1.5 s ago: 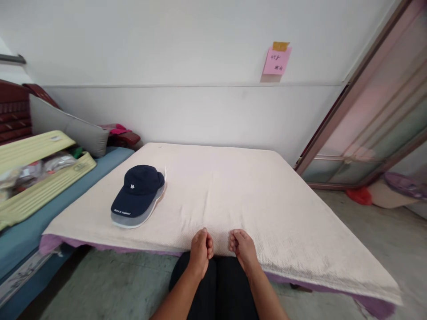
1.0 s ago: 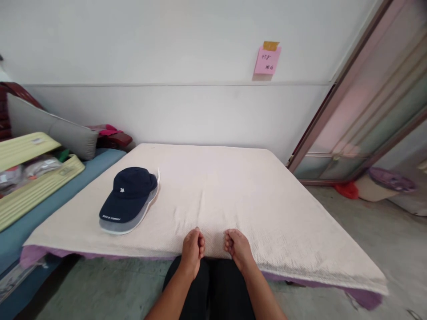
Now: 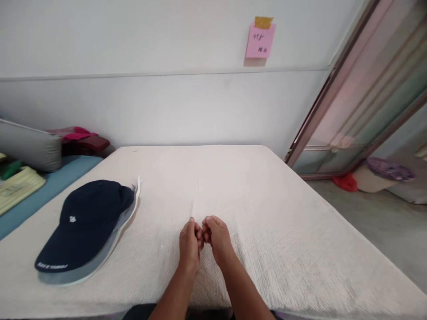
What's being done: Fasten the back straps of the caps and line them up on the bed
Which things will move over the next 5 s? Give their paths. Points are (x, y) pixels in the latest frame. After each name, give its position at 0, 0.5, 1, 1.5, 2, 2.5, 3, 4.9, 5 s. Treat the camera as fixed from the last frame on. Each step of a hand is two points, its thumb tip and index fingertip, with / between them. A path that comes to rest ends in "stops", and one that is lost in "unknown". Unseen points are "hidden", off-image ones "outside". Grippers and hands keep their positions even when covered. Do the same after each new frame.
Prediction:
left hand: (195, 218)/(197, 234) (196, 215)/(199, 227) (197, 215)/(198, 226) (199, 224)/(199, 230) (186, 219)/(186, 230) (182, 220)/(184, 236) (157, 218)/(181, 244) unknown
right hand: (205, 219)/(203, 225) (203, 216)/(203, 224) (202, 217)/(202, 224) (203, 223)/(203, 229) (201, 225)/(204, 231) (202, 216)/(204, 228) (246, 202)/(221, 227) (194, 250)/(195, 256) (195, 250)/(196, 256)

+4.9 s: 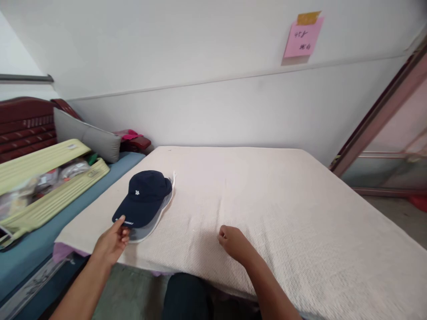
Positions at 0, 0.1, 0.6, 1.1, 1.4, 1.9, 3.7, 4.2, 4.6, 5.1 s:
navy blue baseball cap: hidden (144, 193) (224, 215) (234, 250) (232, 244) (227, 245) (210, 250) (224, 253) stops
right hand: (224, 237)/(225, 242) (225, 237)/(226, 242) (249, 203)/(235, 203) (254, 232)/(245, 222) (252, 229)/(240, 221) (249, 211)/(245, 202) (216, 239)/(212, 232) (246, 205)/(242, 205) (242, 206)/(237, 209) (242, 209)/(237, 216)

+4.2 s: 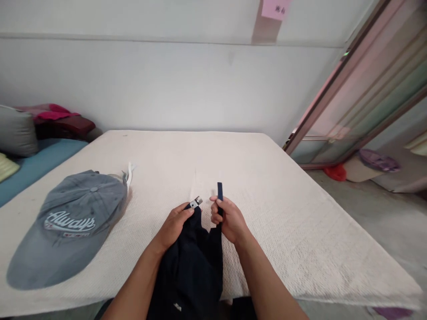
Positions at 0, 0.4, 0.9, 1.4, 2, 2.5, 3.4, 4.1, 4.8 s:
navy blue baseball cap: (191, 267) (193, 271) (192, 271) (193, 273) (192, 274) (193, 277) (194, 280) stops
left hand: (195, 208)/(201, 208) (200, 210)/(208, 210) (196, 210)/(201, 209) (195, 211)/(204, 213) (197, 212)/(203, 215) (201, 216)/(205, 226) (202, 219)/(205, 219) (206, 222)/(208, 225) (205, 220)/(205, 232)
right hand: (215, 200)/(212, 200) (211, 203)/(206, 207) (211, 207)/(206, 216) (208, 213)/(210, 219) (208, 215)/(212, 223) (211, 223)/(216, 228) (212, 225)/(215, 228) (211, 220)/(213, 223) (211, 219)/(214, 224)

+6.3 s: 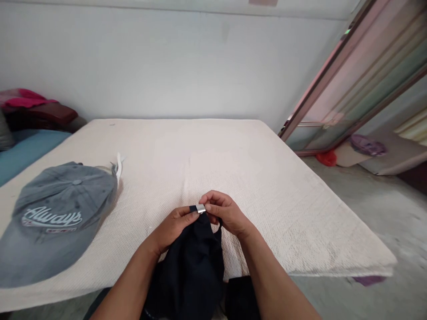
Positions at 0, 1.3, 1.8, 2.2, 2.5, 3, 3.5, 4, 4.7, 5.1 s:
left hand: (201, 214)/(206, 215) (202, 215)/(201, 215) (195, 206)/(195, 213) (194, 208)/(190, 214) (192, 204)/(195, 217) (195, 207)/(192, 211) (200, 213)/(199, 207) (188, 210)/(198, 209) (194, 209)/(198, 216) (196, 212)/(194, 220)
right hand: (204, 206)/(202, 204) (205, 207)/(201, 202) (199, 209)/(198, 206) (205, 207)/(204, 203) (203, 211)/(201, 206) (203, 204)/(204, 202) (202, 216)/(199, 208) (203, 215)/(201, 212) stops

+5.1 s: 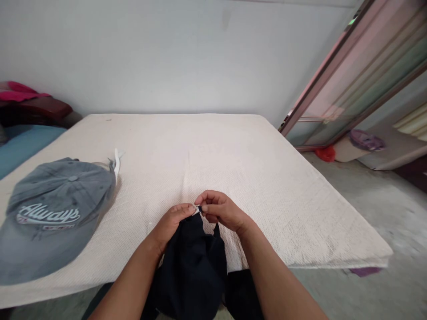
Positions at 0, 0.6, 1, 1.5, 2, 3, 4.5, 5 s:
navy blue baseball cap: (193, 267) (203, 240) (167, 204) (158, 205) (186, 183) (275, 149) stops
gray "Always" baseball cap: (49, 216) (49, 216) (49, 216) (49, 216) (49, 216) (49, 216) (39, 217) (45, 218)
left hand: (196, 208)/(194, 216) (190, 205)/(195, 212) (134, 188)/(142, 173) (123, 187)/(136, 175) (160, 191)/(165, 181) (164, 197)/(164, 192) (64, 229)/(10, 234) (49, 235)/outside
right hand: (202, 208)/(199, 204) (222, 181)/(220, 181) (215, 192)/(209, 201) (209, 213)/(207, 218) (231, 189)/(235, 193) (293, 168)/(295, 165) (247, 184)/(247, 183) (247, 184)/(247, 182)

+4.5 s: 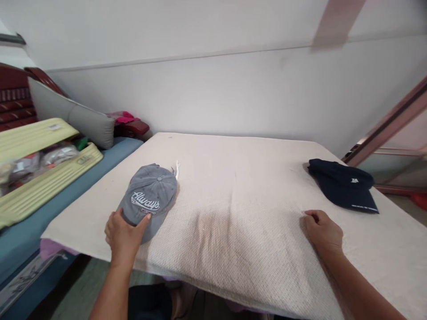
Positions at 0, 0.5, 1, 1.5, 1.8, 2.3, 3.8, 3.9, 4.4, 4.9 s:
gray "Always" baseball cap: (148, 200) (147, 202) (148, 204) (216, 217) (263, 232) (291, 277) (279, 283) (279, 285) (279, 285) (282, 289)
left hand: (149, 213)/(123, 207) (140, 215)/(115, 205) (134, 207)/(124, 205) (183, 205)/(181, 209) (230, 217)/(229, 227) (230, 216)/(242, 219) (248, 223)/(252, 227) (249, 224)/(252, 227) (250, 225)/(253, 231) (256, 234)/(256, 233)
right hand: (306, 216)/(305, 215) (306, 217)/(305, 214) (306, 217)/(304, 214) (299, 215)/(297, 216) (288, 220)/(271, 228) (291, 249)/(275, 237) (276, 222)/(274, 228) (273, 225)/(270, 230) (267, 238)/(264, 239) (260, 235)/(263, 239)

